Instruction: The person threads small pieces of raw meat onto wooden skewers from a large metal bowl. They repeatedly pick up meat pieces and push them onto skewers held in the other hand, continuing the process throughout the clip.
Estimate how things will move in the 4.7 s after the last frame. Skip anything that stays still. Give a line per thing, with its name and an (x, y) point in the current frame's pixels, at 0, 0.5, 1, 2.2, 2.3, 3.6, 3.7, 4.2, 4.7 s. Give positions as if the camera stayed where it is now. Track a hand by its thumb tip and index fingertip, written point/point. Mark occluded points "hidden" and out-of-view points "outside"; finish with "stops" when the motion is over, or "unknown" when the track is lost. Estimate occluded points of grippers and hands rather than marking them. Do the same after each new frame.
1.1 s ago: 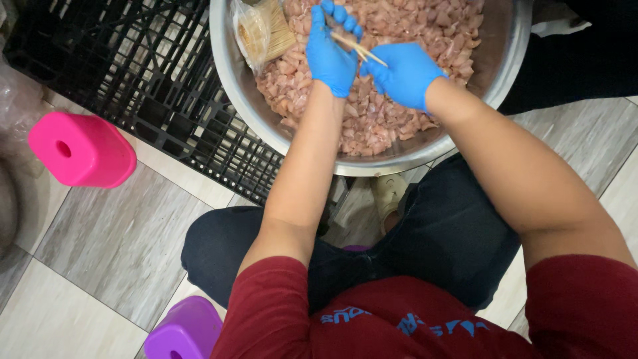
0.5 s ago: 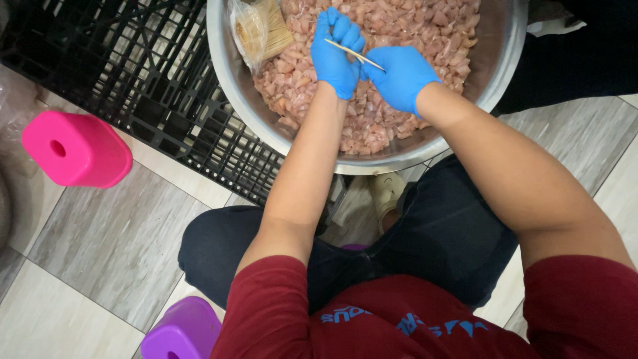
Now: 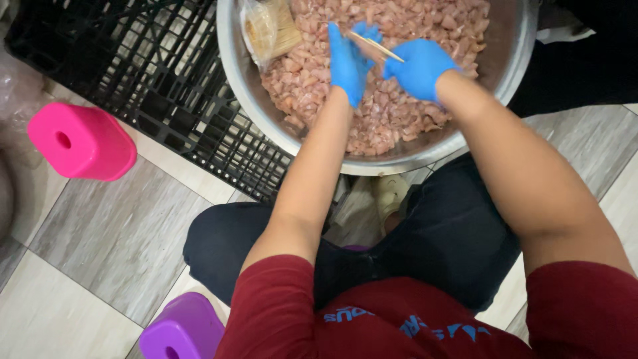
wooden skewer: hidden hidden hidden (373, 46) (372, 52) (359, 56) stops
wooden skewer: (379, 46) (379, 37) (380, 28) (402, 37) (398, 42) (381, 50) (376, 58) (359, 63) (358, 59)
left hand: (343, 21)/(362, 22) (392, 121)/(383, 119) (395, 139)/(398, 137) (342, 52)/(332, 6) (340, 45)/(330, 8) (332, 38)/(322, 8) (334, 36)/(323, 11) (334, 36)/(333, 13) (345, 40)/(341, 17)
right hand: (387, 70)/(387, 81) outside (389, 45)/(400, 42) (403, 52)/(402, 56) (401, 56)/(400, 59) (381, 66)/(379, 70) (377, 70)/(373, 70) (367, 73)/(369, 74) (365, 71)/(366, 68)

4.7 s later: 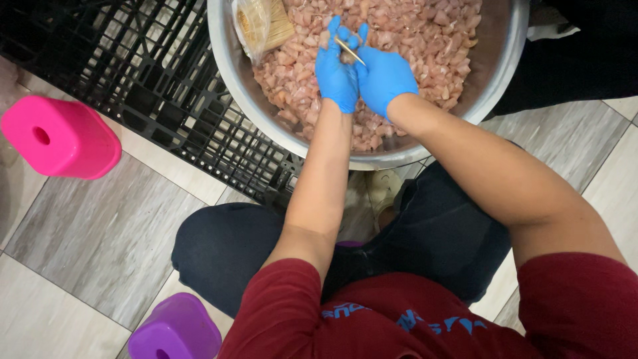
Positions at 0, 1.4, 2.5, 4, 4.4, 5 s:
wooden skewer: (350, 53) (353, 54) (365, 41) (361, 64) (350, 60) (350, 52)
wooden skewer: (353, 53) (361, 54) (383, 37) (381, 38) (360, 53) (374, 34)
handful of raw meat pieces: (340, 51) (347, 51) (367, 42) (363, 64) (346, 56) (348, 50)
left hand: (339, 33)/(335, 9) (327, 33)/(338, 22) (328, 29)/(351, 19) (318, 42)/(330, 29) (318, 30)/(332, 24) (316, 28)/(332, 25)
right hand: (360, 65)/(360, 62) (367, 66)/(366, 65) (385, 50)/(385, 60) (381, 56)/(380, 66) (365, 68)/(364, 70) (366, 57)/(365, 41)

